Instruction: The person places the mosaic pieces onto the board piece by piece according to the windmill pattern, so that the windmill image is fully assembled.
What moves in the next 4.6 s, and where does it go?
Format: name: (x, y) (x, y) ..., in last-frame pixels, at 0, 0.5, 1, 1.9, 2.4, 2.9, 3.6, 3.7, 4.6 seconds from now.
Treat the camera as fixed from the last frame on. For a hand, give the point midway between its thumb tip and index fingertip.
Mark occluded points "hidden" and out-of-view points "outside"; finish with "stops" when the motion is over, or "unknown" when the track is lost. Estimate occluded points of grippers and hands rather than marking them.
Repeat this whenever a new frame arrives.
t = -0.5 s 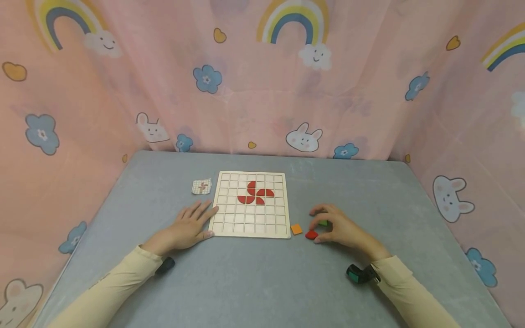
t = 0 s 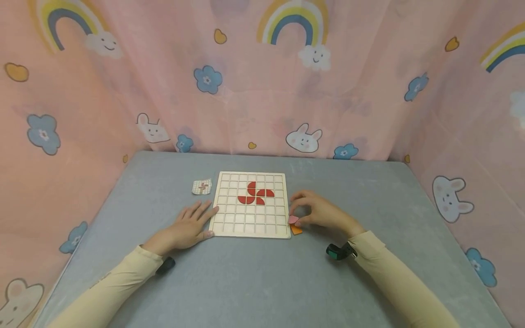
red quarter-circle mosaic piece: (293, 220) (275, 214) (265, 210) (260, 208) stops
right hand: (299, 220) (281, 214) (272, 207) (268, 208) (267, 208) (268, 207) (267, 207) (267, 207) (266, 202)

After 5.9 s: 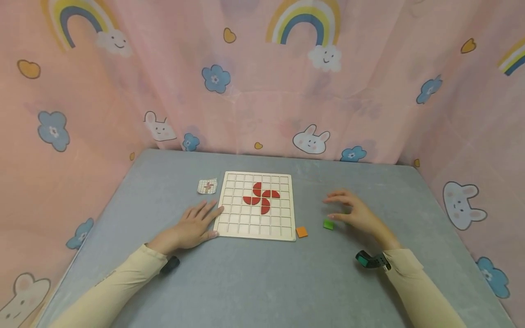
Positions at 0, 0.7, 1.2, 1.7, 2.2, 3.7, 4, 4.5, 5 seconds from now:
green square mosaic piece: (328, 225) (328, 225) (328, 225) (328, 225) (327, 225) (324, 215) (317, 210) (297, 208) (274, 207)
right hand: (332, 209) (338, 225) (338, 225) (339, 225) (338, 226) (334, 215) (326, 211) (307, 208) (284, 206)

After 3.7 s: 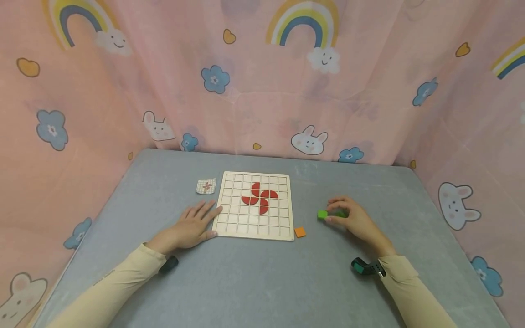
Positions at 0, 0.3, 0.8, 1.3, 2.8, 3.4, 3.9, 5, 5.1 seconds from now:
green square mosaic piece: (322, 215) (315, 210) (295, 208) (272, 207) (255, 209) stops
right hand: (332, 215) (325, 211) (305, 208) (283, 206) (264, 209) (265, 209) (265, 209) (304, 220) (308, 223)

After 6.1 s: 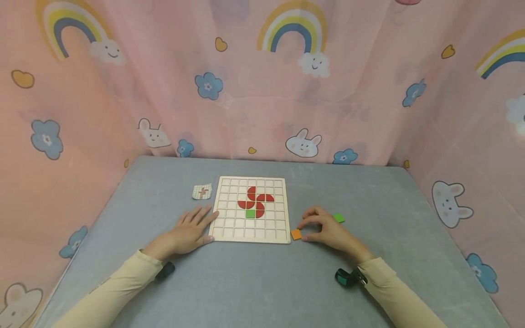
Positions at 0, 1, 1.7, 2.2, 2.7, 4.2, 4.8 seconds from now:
orange square mosaic piece: (296, 234) (296, 234) (283, 224) (265, 221) (254, 222) (251, 223) (250, 223)
right hand: (306, 233) (306, 233) (292, 224) (275, 221) (265, 221) (261, 222) (261, 222)

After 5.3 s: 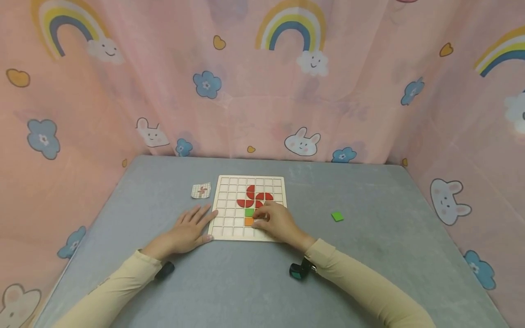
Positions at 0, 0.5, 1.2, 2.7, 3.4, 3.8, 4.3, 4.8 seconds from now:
green square mosaic piece: (337, 216) (337, 216) hidden (337, 217) (335, 213) (329, 210) (308, 211) (287, 215)
right hand: (260, 221) (263, 220) (315, 205) (346, 216) (344, 213) (338, 210) (317, 211) (296, 215)

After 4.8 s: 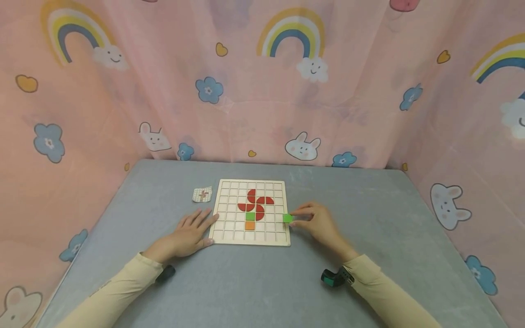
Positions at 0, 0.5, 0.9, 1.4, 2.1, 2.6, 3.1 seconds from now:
green square mosaic piece: (288, 219) (268, 227) (258, 233) (252, 236) stops
right hand: (297, 219) (277, 226) (268, 232) (261, 235) stops

